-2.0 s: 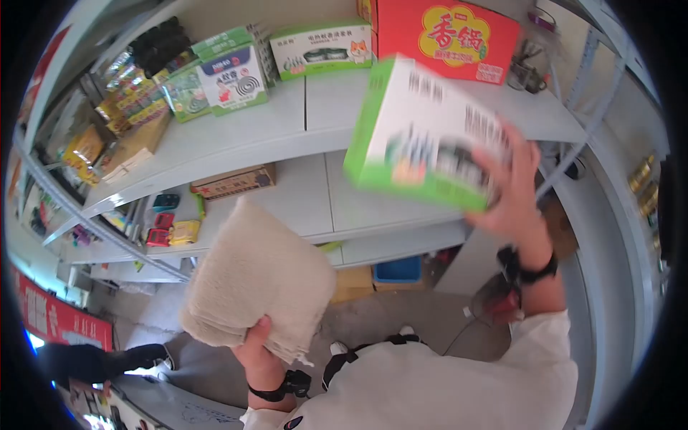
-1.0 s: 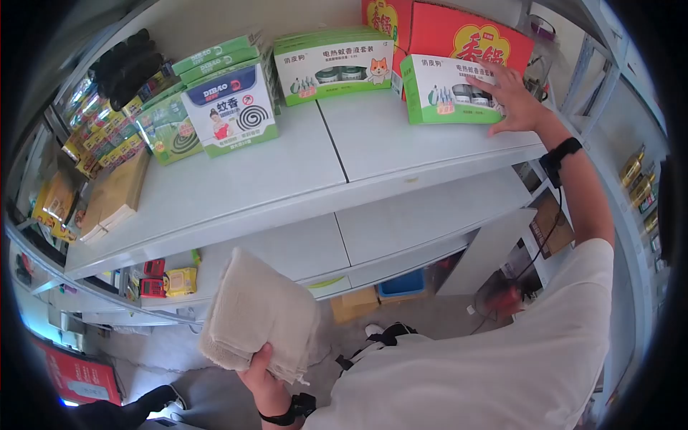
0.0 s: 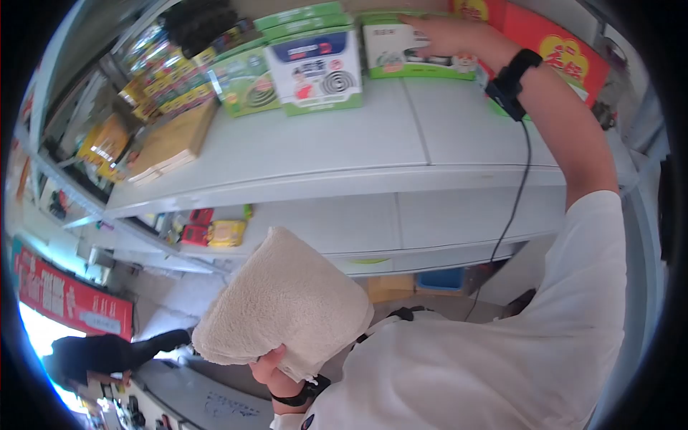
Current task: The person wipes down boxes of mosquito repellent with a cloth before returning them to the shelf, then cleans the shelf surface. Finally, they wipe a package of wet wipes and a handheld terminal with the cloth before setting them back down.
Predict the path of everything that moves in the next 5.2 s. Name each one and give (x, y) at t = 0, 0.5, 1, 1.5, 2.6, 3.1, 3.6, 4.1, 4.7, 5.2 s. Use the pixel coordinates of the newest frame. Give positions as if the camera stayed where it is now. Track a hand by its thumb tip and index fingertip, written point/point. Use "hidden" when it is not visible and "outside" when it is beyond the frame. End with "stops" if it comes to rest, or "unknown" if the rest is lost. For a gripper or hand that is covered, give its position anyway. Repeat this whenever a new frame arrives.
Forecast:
folded beige cloth: (284, 301) (249, 315) (290, 296) (301, 329) (519, 319) (558, 292) (537, 291) (483, 293) (472, 309) (527, 295)
green and white mosquito repellent box: (419, 49) (427, 52) (344, 177) (354, 291) (544, 307) (594, 284) (584, 260) (533, 294) (511, 308) (541, 297)
left hand: (270, 351)/(254, 314) (248, 357)/(229, 318) (288, 320)/(273, 275) (360, 355)/(345, 308) (538, 338)/(526, 296) (563, 332)/(557, 301) (538, 335)/(535, 304) (485, 319)/(491, 297) (473, 325)/(471, 293) (528, 308)/(522, 283)
right hand: (422, 50)/(403, 19) (444, 65)/(431, 24) (424, 263)/(409, 103) (355, 383)/(378, 317) (549, 362)/(590, 326) (595, 337)/(629, 293) (582, 327)/(595, 273) (551, 345)/(534, 300) (540, 351)/(523, 305) (562, 328)/(572, 290)

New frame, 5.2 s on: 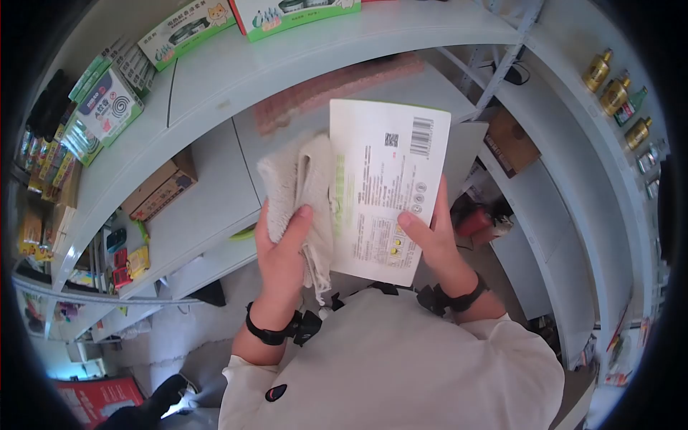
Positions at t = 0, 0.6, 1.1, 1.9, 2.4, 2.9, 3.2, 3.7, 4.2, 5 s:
folded beige cloth: (301, 193) (317, 210) (374, 172) (285, 231) (236, 275) (210, 228) (216, 255) (240, 251) (259, 242) (171, 325)
green and white mosquito repellent box: (385, 191) (385, 185) (405, 161) (359, 169) (361, 153) (231, 289) (229, 311) (298, 15) (308, 2) (307, 5)
left hand: (304, 208)/(294, 183) (335, 219)/(315, 198) (391, 227)/(381, 199) (299, 289)/(286, 249) (225, 282)/(216, 253) (249, 306)/(246, 276) (233, 339)/(229, 310) (231, 262)/(223, 238) (253, 261)/(243, 240) (160, 344)/(159, 315)
right hand: (401, 218)/(411, 164) (420, 175)/(389, 162) (424, 140)/(389, 150) (366, 166)/(328, 170) (373, 202)/(381, 166) (257, 317)/(235, 299) (267, 340)/(216, 316) (348, 39)/outside (343, 14)/outside (152, 55)/(132, 44)

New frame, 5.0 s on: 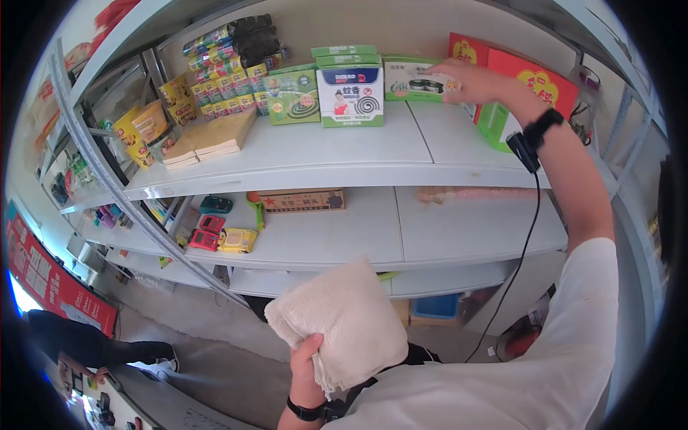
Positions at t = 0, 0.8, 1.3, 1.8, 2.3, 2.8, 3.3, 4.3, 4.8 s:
folded beige cloth: (340, 325) (294, 289) (319, 318) (384, 327) (486, 331) (562, 337) (570, 277) (550, 307) (574, 278)
green and white mosquito repellent box: (419, 81) (422, 81) (449, 116) (460, 234) (528, 279) (582, 274) (587, 291) (580, 253) (579, 258)
left hand: (320, 338)/(315, 309) (264, 309)/(267, 283) (292, 331)/(302, 300) (367, 334)/(372, 300) (507, 331)/(494, 297) (569, 313)/(555, 288) (576, 303)/(572, 277) (548, 325)/(550, 306) (567, 308)/(577, 277)
right hand: (448, 99)/(430, 73) (423, 79)/(412, 59) (454, 114)/(430, 78) (493, 226)/(475, 175) (555, 310)/(565, 238) (601, 323)/(620, 253) (600, 335)/(617, 274) (599, 274)/(603, 230) (585, 292)/(604, 249)

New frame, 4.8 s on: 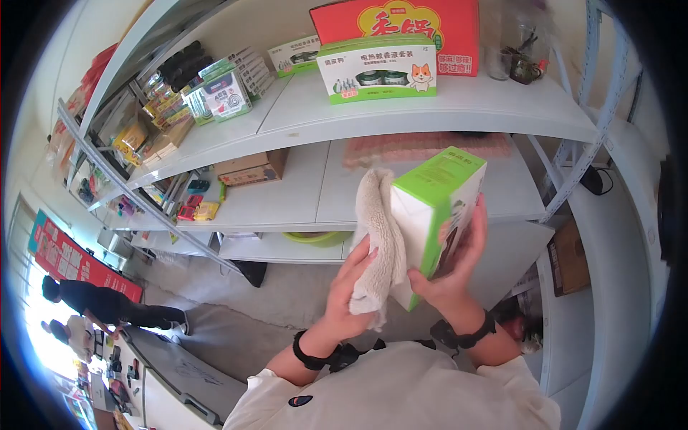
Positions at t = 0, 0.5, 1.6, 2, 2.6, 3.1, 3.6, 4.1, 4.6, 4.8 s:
folded beige cloth: (378, 245) (308, 247) (369, 251) (373, 261) (371, 280) (352, 275) (324, 231) (368, 222) (348, 220) (377, 246)
green and white mosquito repellent box: (435, 220) (370, 249) (432, 265) (442, 265) (465, 238) (427, 221) (386, 277) (415, 255) (388, 239) (421, 255)
left hand: (378, 288)/(370, 243) (315, 282)/(300, 235) (364, 291)/(358, 252) (358, 294)/(365, 258) (364, 278)/(375, 261) (344, 268)/(351, 251) (325, 278)/(348, 239) (365, 265)/(374, 231) (354, 278)/(351, 240) (375, 301)/(378, 267)
right hand: (407, 273)/(476, 208) (370, 278)/(409, 224) (443, 293)/(489, 254) (463, 292)/(502, 259) (461, 299)/(517, 272) (418, 271)/(468, 233) (379, 288)/(375, 265) (402, 267)/(422, 237) (366, 307)/(406, 263) (389, 295)/(454, 234)

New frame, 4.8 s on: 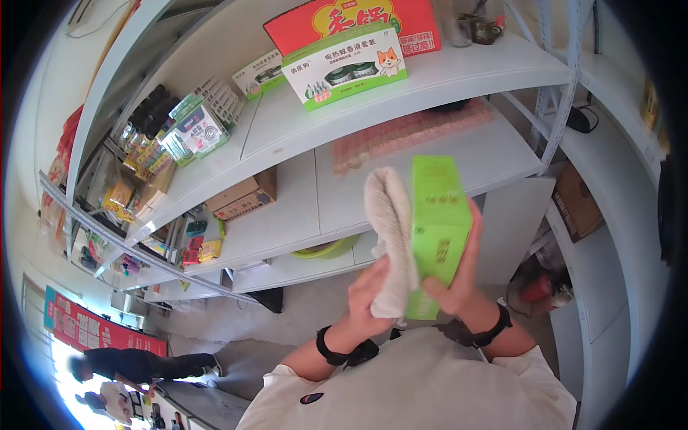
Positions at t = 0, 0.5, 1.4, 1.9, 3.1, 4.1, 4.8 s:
folded beige cloth: (390, 239) (348, 286) (268, 278) (218, 277) (237, 258) (223, 256) (213, 267)
green and white mosquito repellent box: (439, 234) (359, 230) (241, 223) (221, 270) (250, 40) (316, 15) (316, 15)
left hand: (403, 294)/(397, 259) (362, 276)/(359, 252) (276, 289)/(272, 265) (220, 286)/(214, 268) (233, 268)/(230, 252) (219, 268)/(215, 254) (208, 279)/(205, 267)
right hand: (417, 284)/(466, 204) (357, 279)/(367, 219) (224, 261)/(212, 221) (200, 288)/(208, 242) (237, 44)/(208, 20) (250, 77)/(241, 63) (258, 72)/(249, 60)

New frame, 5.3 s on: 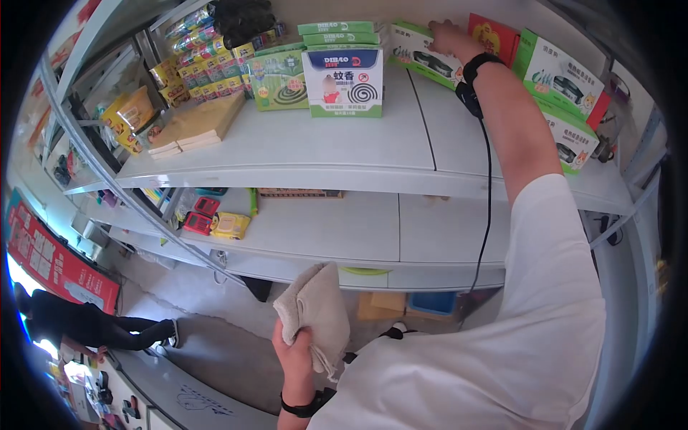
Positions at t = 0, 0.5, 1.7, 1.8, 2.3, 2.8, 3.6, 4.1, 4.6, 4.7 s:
folded beige cloth: (315, 314) (318, 315) (339, 292) (356, 290) (427, 274) (456, 261) (463, 249) (480, 272) (537, 281) (531, 279)
green and white mosquito repellent box: (428, 56) (451, 38) (440, 355) (466, 350) (552, 325) (552, 319) (519, 296) (534, 282) (538, 294) (537, 300)
left hand: (309, 332)/(296, 305) (308, 330)/(297, 301) (368, 358)/(360, 334) (397, 354)/(387, 331) (485, 311)/(478, 296) (478, 327)/(468, 310) (455, 315)/(447, 289) (488, 306)/(474, 285) (546, 286)/(538, 265) (542, 295)/(535, 274)
right hand: (431, 45)/(433, 28) (453, 7)/outside (474, 362)/(489, 375) (498, 354)/(529, 362) (569, 329)/(592, 311) (570, 324)/(587, 318) (529, 332)/(561, 289) (546, 312)/(568, 280) (539, 334)/(574, 294) (535, 344)/(571, 308)

